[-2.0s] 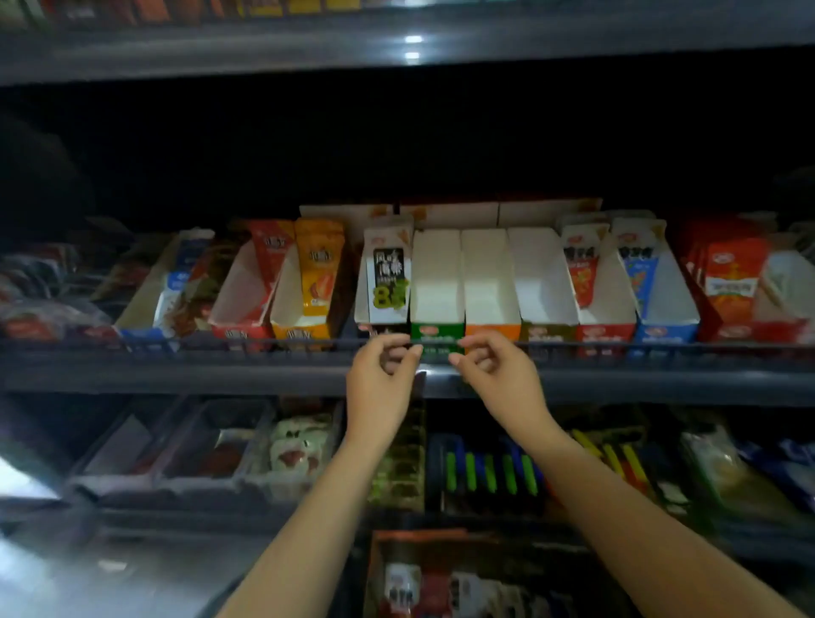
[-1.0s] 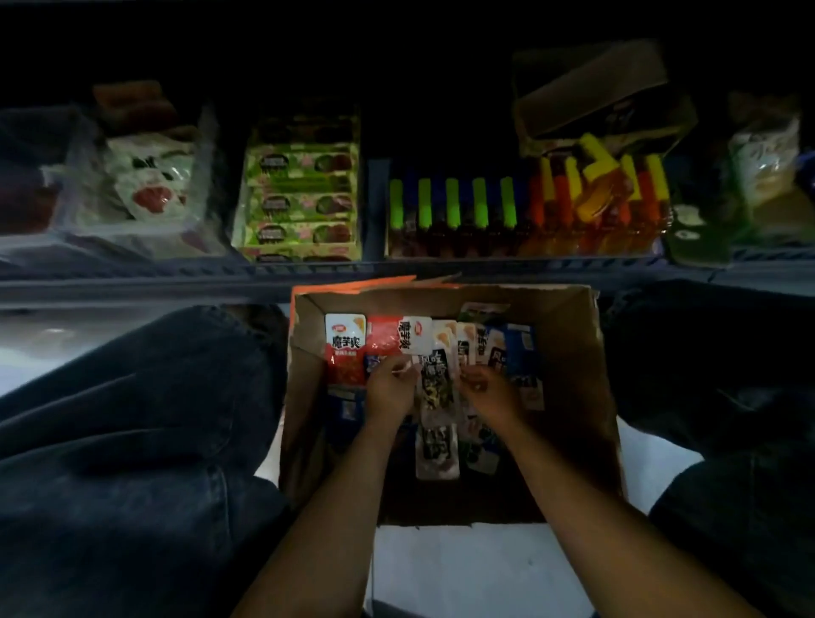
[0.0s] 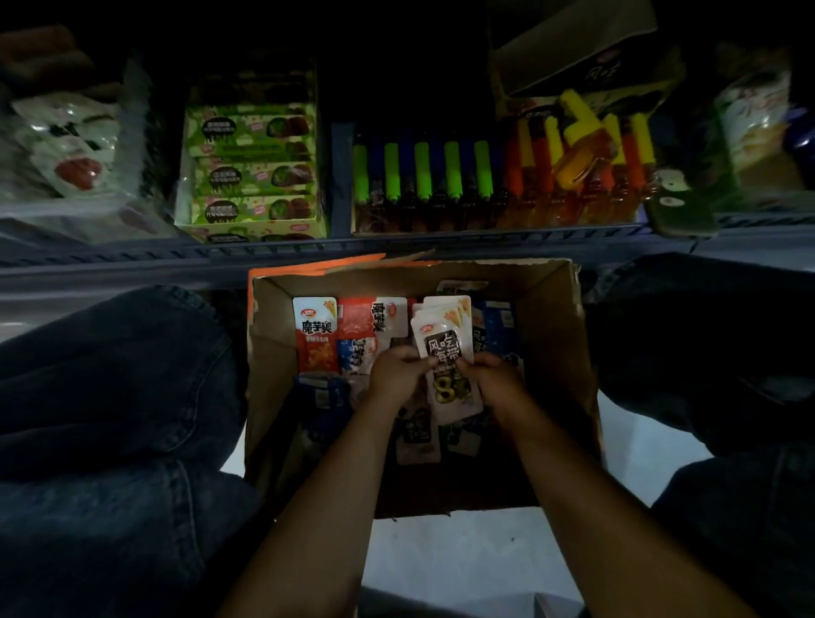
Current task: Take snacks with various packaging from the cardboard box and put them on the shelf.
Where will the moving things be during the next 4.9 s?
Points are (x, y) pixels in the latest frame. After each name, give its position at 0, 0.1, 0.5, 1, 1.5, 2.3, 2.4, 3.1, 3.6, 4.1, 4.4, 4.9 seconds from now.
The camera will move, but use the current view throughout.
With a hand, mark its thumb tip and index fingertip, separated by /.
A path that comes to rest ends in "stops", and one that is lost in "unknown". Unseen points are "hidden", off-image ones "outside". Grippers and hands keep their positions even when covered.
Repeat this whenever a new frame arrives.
stack of white and black kelp snack packets: (447, 363) (452, 363) (465, 359) (455, 285) (492, 217) (508, 213) (515, 194) outside hidden hidden hidden outside
left hand: (436, 361)/(431, 360) (442, 359)/(432, 362) (457, 343)/(450, 326) (424, 281)/(411, 231) (404, 210)/(424, 219) (519, 190)/(542, 189) (543, 174)/(558, 128) unknown
right hand: (453, 359)/(455, 362) (458, 361)/(458, 362) (467, 345)/(465, 336) (534, 251)/(509, 252) (595, 160)/(564, 169) (572, 126)/(528, 105) (588, 86)/(533, 66) unknown

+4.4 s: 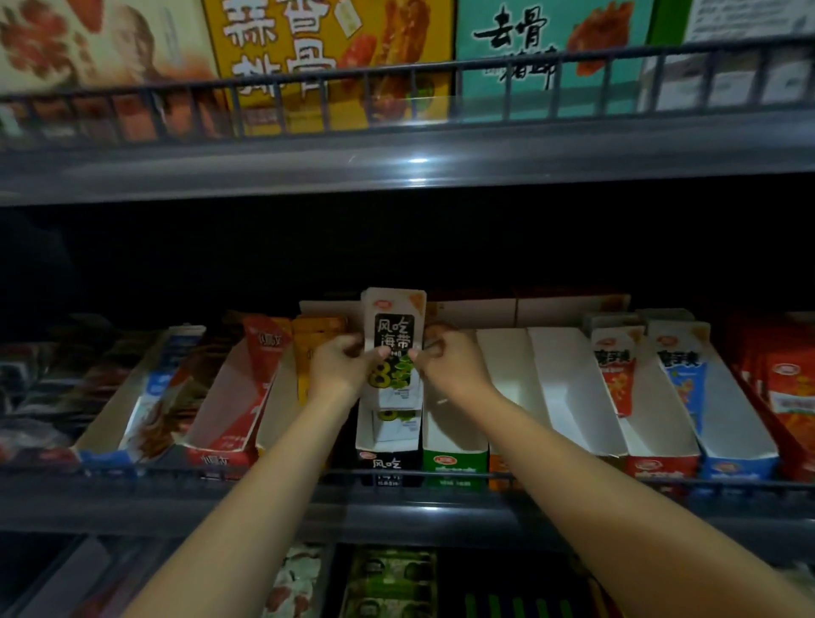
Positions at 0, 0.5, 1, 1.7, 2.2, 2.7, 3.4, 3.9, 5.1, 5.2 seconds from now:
stack of white and black kelp snack packets: (395, 350) (395, 388) stops
left hand: (388, 351)/(379, 345) (386, 358)/(369, 346) (394, 368)/(362, 344) (440, 577)/(438, 550) outside outside outside outside outside outside
right hand: (409, 347)/(411, 346) (406, 356)/(414, 350) (404, 363)/(417, 342) (497, 587)/(493, 565) outside outside outside outside outside outside

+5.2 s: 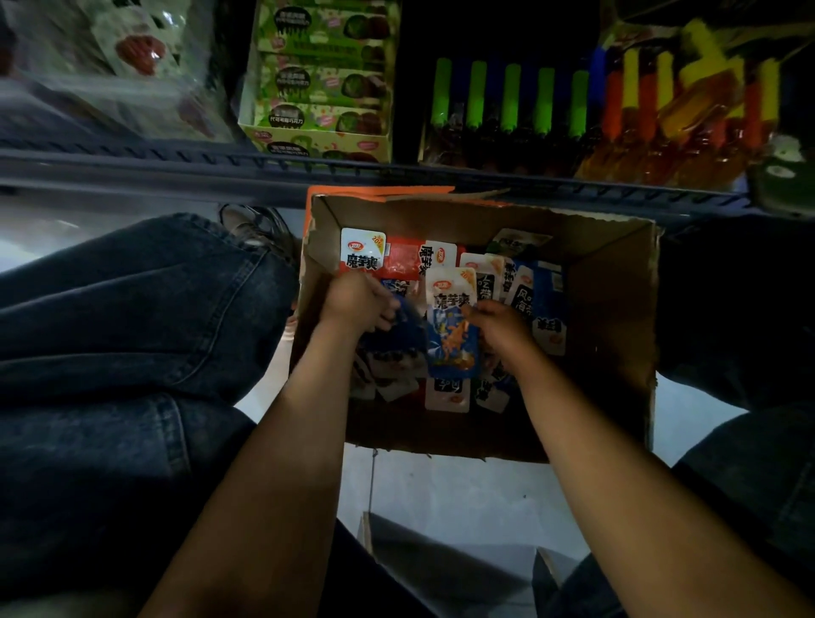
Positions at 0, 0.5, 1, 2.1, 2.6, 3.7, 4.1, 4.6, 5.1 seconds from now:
bunch of blue konjac snack packets: (443, 324) (507, 307) outside outside outside outside hidden hidden hidden
left hand: (389, 296)/(395, 300) (426, 245)/(423, 249) (574, 117)/(605, 110) unknown
right hand: (459, 304)/(458, 306) (534, 276)/(536, 291) outside outside/(804, 4) outside outside unknown

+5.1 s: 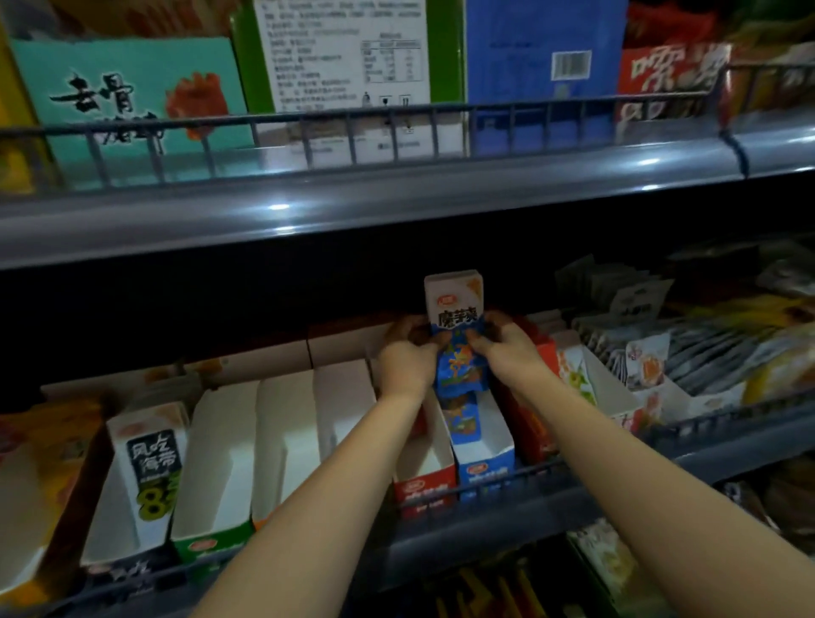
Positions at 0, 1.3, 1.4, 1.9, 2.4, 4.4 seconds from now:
bunch of blue konjac snack packets: (457, 335) (462, 403) (462, 415) (454, 434) hidden hidden
left hand: (442, 335)/(433, 326) (443, 365)/(424, 356) (439, 380)/(426, 371) outside outside outside
right hand: (467, 334)/(467, 323) (465, 395)/(471, 366) (465, 407)/(469, 382) outside outside outside

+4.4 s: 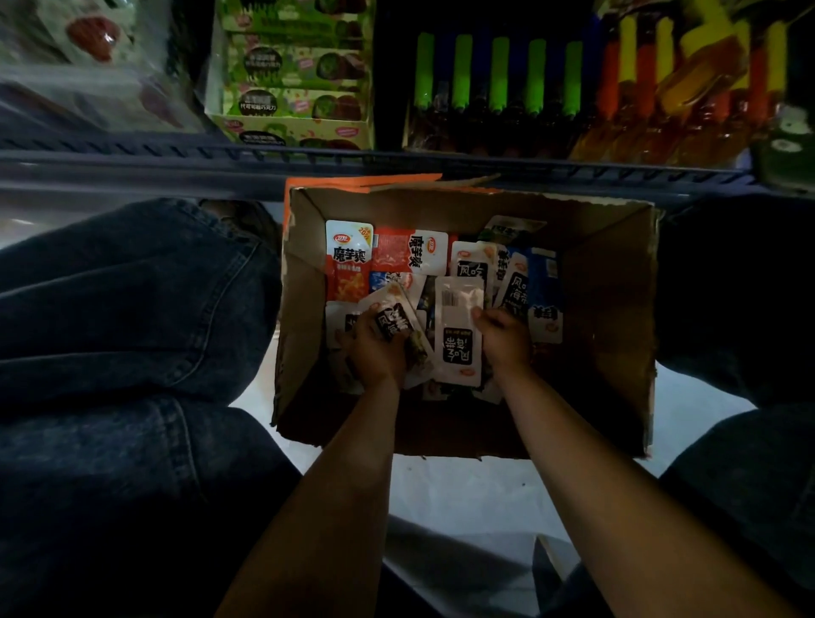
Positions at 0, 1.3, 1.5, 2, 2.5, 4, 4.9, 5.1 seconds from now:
stack of white and black kelp snack packets: (430, 333) (458, 329) (453, 327) (402, 317) (393, 309) hidden hidden hidden
left hand: (403, 328)/(376, 309) (418, 276)/(414, 285) (423, 276)/(411, 284) (404, 296)/(398, 293) (393, 294)/(387, 294) unknown
right hand: (471, 307)/(467, 314) (516, 308)/(519, 280) (494, 317)/(520, 241) (481, 310)/(490, 279) (461, 301)/(487, 290) unknown

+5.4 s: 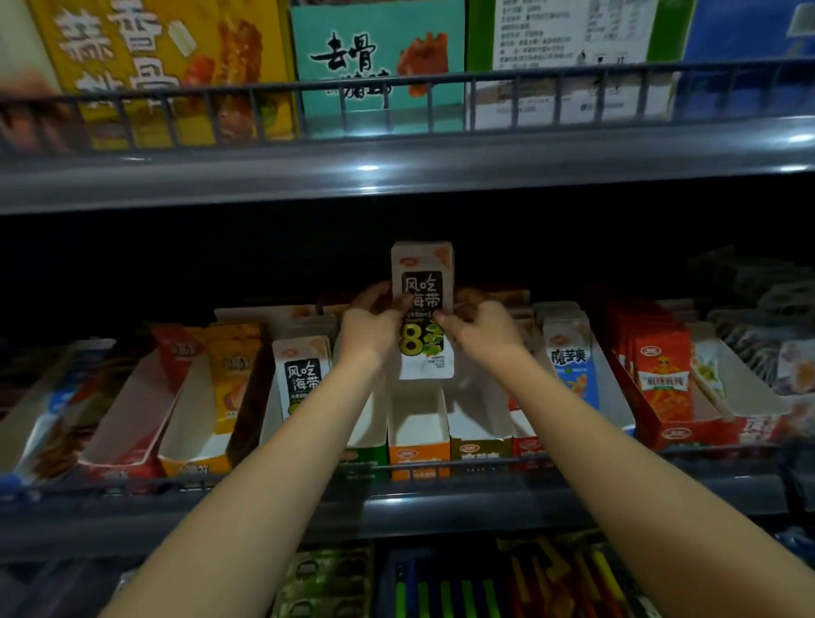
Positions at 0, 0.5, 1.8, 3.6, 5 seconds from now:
stack of white and black kelp snack packets: (423, 311) (313, 332) (288, 414) hidden hidden
left hand: (408, 293)/(399, 278) (294, 311)/(288, 297) (343, 593)/(352, 576) outside outside
right hand: (434, 309)/(439, 302) (325, 331)/(334, 321) (402, 598)/(408, 573) outside outside

